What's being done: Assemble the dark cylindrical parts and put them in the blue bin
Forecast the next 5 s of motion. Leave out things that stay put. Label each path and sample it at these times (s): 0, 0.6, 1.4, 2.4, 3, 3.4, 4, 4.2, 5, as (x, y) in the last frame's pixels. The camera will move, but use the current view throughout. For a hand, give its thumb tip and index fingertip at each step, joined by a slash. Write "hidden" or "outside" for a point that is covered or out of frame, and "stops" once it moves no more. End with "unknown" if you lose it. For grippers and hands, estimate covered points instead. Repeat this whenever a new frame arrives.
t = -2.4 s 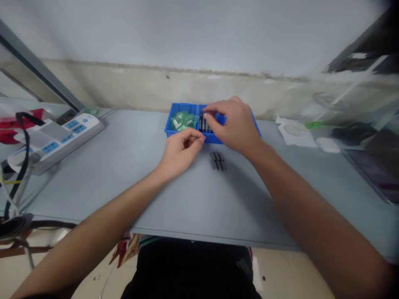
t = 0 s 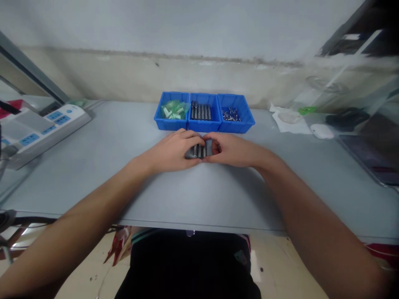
dark cylindrical part: hidden hidden hidden (214, 151) (219, 148) (208, 108) (201, 105) (201, 104) hidden
left hand: (201, 160)/(202, 149) (198, 160)/(200, 150) (194, 157)/(200, 148) (195, 156)/(201, 148) (199, 157)/(203, 144) (207, 157)/(204, 145) (209, 154)/(204, 146) (209, 155)/(204, 147) (201, 157)/(202, 149)
right hand: (203, 161)/(202, 150) (205, 162)/(205, 152) (204, 159)/(205, 149) (216, 159)/(212, 154) (219, 156)/(219, 152) (207, 113)/(210, 110) (203, 108)/(203, 106) (204, 106)/(202, 105) (204, 130)/(209, 132)

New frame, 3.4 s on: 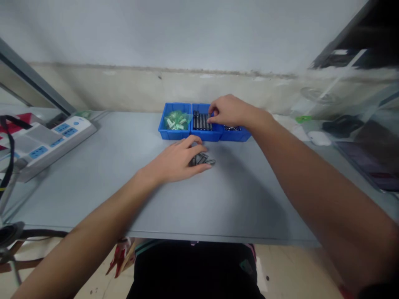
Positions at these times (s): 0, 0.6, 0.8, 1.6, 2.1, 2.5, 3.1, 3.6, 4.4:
dark cylindrical part: (209, 118) (202, 114) (202, 113) hidden hidden hidden hidden hidden hidden
dark cylindrical part: hidden hidden hidden (210, 162) (211, 159) (212, 160) (214, 161) (215, 161) (209, 145)
left hand: (211, 166)/(206, 154) (212, 164)/(207, 155) (212, 165)/(206, 156) (204, 166)/(205, 158) (200, 161)/(202, 153) (199, 161)/(202, 152) (202, 162)/(205, 154) (201, 160)/(202, 152) (207, 145)/(202, 154)
right hand: (208, 122)/(211, 119) (204, 116)/(204, 115) (205, 115)/(203, 114) (207, 140)/(211, 142) (208, 165)/(212, 161) (212, 166)/(213, 162) (213, 168)/(215, 164) (213, 167)/(217, 163) (205, 145)/(205, 147)

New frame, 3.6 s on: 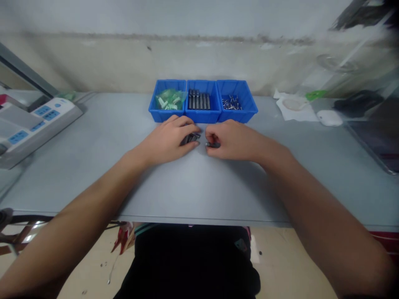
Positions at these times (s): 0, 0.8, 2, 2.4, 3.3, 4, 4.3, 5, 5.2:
dark cylindrical part: (212, 145) (205, 125) (197, 119) (197, 121) (197, 125) (205, 102) (207, 96) (203, 97) (202, 96)
left hand: (197, 143)/(199, 135) (202, 124)/(198, 135) (200, 125)/(199, 102) (200, 126)/(199, 105) (203, 121)/(200, 107) (201, 141)/(204, 137) (202, 143)/(203, 136) stops
right hand: (210, 150)/(215, 146) (200, 125)/(201, 128) (199, 126)/(195, 112) (198, 129)/(195, 121) (196, 131)/(194, 121) unknown

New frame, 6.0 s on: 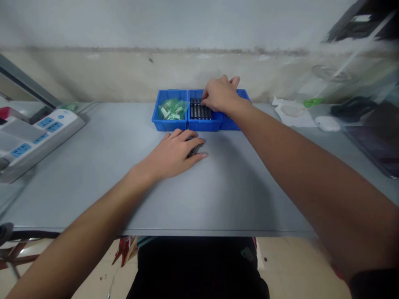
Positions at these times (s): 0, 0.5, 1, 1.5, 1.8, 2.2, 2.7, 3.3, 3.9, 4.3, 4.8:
left hand: (206, 156)/(204, 144) (206, 156)/(204, 144) (206, 156)/(204, 144) (205, 156)/(204, 144) (205, 156)/(203, 144) (206, 156)/(203, 144) (205, 156)/(204, 144) (203, 153)/(196, 140) (198, 156)/(195, 144) (193, 163)/(192, 153) (188, 152)/(193, 146)
right hand: (203, 103)/(203, 105) (206, 103)/(205, 106) (205, 103)/(204, 105) (205, 102)/(204, 101) (205, 102)/(205, 102) (203, 103)/(204, 104) (205, 104)/(205, 107) (211, 116)/(204, 123) (205, 149)/(207, 152) (206, 149)/(198, 147) (206, 153)/(194, 149)

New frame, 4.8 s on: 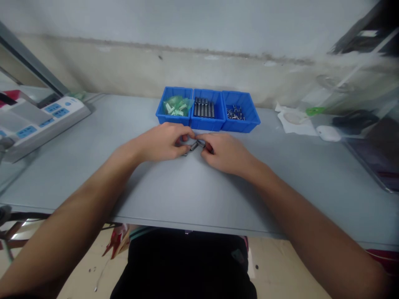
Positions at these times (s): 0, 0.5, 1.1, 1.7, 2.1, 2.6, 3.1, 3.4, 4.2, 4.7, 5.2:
dark cylindrical part: hidden hidden hidden hidden hidden (208, 148) (202, 149) (216, 127) (212, 103) (212, 103) (210, 101)
bunch of dark cylindrical parts: (192, 147) (190, 149) (187, 145) (183, 144) (187, 146) (190, 147) stops
left hand: (188, 148)/(194, 143) (188, 159)/(187, 151) (183, 145)/(184, 145) (181, 151)/(190, 142) (179, 148)/(189, 149) (190, 153)/(200, 144) (194, 151)/(198, 147) (198, 150)/(201, 138) (198, 150)/(201, 142) (197, 147)/(200, 140) (197, 147)/(198, 137)
right hand: (206, 151)/(195, 146) (206, 151)/(206, 156) (187, 162)/(187, 145) (198, 150)/(192, 148) (204, 148)/(194, 151) (212, 156)/(204, 149) (204, 153)/(203, 149) (218, 131)/(215, 126) (213, 107)/(215, 106) (212, 105)/(213, 106) (208, 82)/(207, 86)

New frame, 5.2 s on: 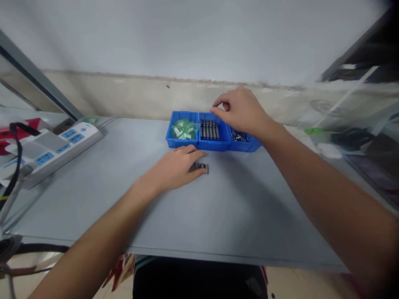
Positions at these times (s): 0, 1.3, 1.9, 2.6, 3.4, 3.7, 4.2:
dark cylindrical part: hidden (211, 171) (225, 123) (218, 123) (217, 122) hidden hidden
left hand: (206, 169)/(205, 157) (201, 171)/(199, 168) (204, 173)/(205, 168) (204, 174)/(205, 170) (205, 173)/(205, 170) (204, 171)/(204, 168) (200, 171)/(201, 164)
right hand: (213, 109)/(212, 111) (214, 179)/(209, 171) (231, 130)/(222, 123) (221, 128)/(219, 123) (218, 121)/(218, 117) (207, 129)/(206, 130) (209, 166)/(204, 164)

